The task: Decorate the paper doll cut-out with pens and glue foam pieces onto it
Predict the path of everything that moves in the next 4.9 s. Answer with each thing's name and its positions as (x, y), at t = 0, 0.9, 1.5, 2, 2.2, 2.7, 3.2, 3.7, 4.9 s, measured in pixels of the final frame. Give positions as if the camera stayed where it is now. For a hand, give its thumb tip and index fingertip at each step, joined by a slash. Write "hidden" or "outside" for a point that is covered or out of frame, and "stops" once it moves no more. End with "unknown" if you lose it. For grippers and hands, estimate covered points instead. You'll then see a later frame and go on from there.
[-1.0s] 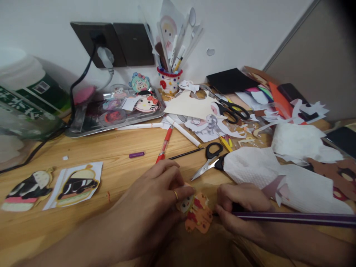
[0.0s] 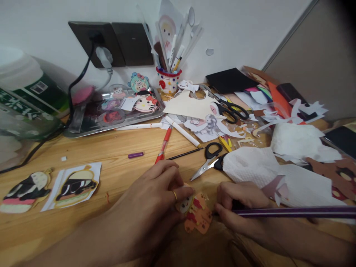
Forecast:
orange paper doll cut-out: (195, 211) (194, 211) (194, 211) (196, 212) (197, 214) (197, 218) (200, 224) (199, 229) (197, 227)
purple striped pen: hidden (285, 214) (284, 218) (288, 191) (294, 194) (279, 189) (284, 192) (287, 215) (278, 219)
left hand: (187, 210)/(200, 199) (187, 210)/(200, 199) (186, 210)/(200, 200) (186, 213)/(199, 198) (187, 218)/(202, 198) (194, 230)/(202, 199) (193, 229)/(210, 207) (195, 241)/(201, 205) (201, 257)/(201, 206)

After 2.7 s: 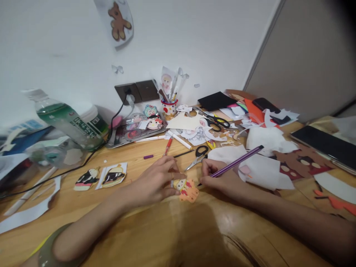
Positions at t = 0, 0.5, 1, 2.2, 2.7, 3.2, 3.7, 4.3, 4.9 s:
orange paper doll cut-out: (186, 188) (186, 187) (186, 187) (186, 187) (186, 188) (187, 189) (191, 169) (210, 141) (212, 141)
purple striped pen: (233, 165) (233, 165) (235, 177) (229, 180) (226, 175) (233, 181) (243, 172) (264, 151) (273, 153)
left hand: (183, 194)/(190, 178) (182, 194)/(193, 181) (182, 198)/(187, 178) (186, 208)/(188, 181) (186, 207)/(188, 181) (185, 204)/(191, 177) (178, 184)/(183, 163) (184, 189)/(187, 188) (183, 189)/(186, 187)
right hand: (201, 178)/(208, 179) (199, 175)/(207, 177) (197, 188)/(206, 190) (195, 190)/(203, 195) (196, 190)/(208, 193) (198, 169)/(198, 168) (201, 163)/(203, 159) (224, 135)/(225, 133) (228, 135)/(231, 133)

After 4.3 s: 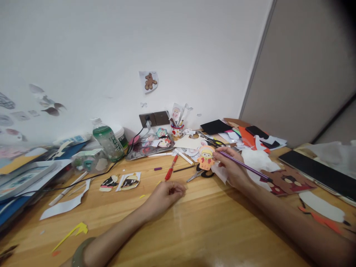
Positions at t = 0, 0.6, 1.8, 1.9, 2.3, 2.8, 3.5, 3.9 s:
orange paper doll cut-out: (206, 157) (207, 158) (194, 192) (194, 193) (193, 196) (191, 200) stops
purple striped pen: (243, 165) (247, 166) (227, 188) (228, 193) (227, 194) (218, 199) (233, 170) (192, 125)
left hand: (185, 193)/(187, 194) (184, 194)/(187, 194) (181, 190)/(186, 186) (181, 191)/(186, 186) (181, 190)/(186, 186) (181, 190)/(185, 188) stops
right hand: (214, 152)/(216, 152) (216, 152)/(219, 151) (198, 181)/(199, 180) (198, 182)/(199, 182) (197, 184)/(197, 185) (195, 186)/(196, 184) (204, 163)/(204, 164) (198, 120)/(193, 113)

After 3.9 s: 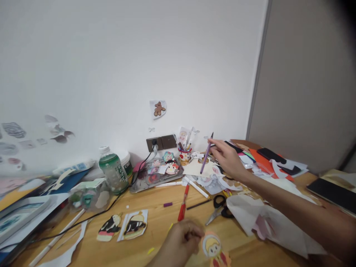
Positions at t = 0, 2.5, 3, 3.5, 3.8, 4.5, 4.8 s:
orange paper doll cut-out: (215, 251) (215, 251) (215, 251) (215, 251) (215, 251) (220, 258) (209, 239)
purple striped pen: (206, 154) hidden hidden hidden hidden (189, 148) (189, 148)
black and red pen: hidden hidden (179, 145) (176, 132) (199, 114) (264, 241) (253, 230)
right hand: (213, 149)/(205, 141) (180, 138)/(179, 140) (184, 139)/(180, 141) (179, 128)/(175, 126) (203, 107)/(199, 101) (223, 247)/(233, 254) (220, 246)/(226, 243)

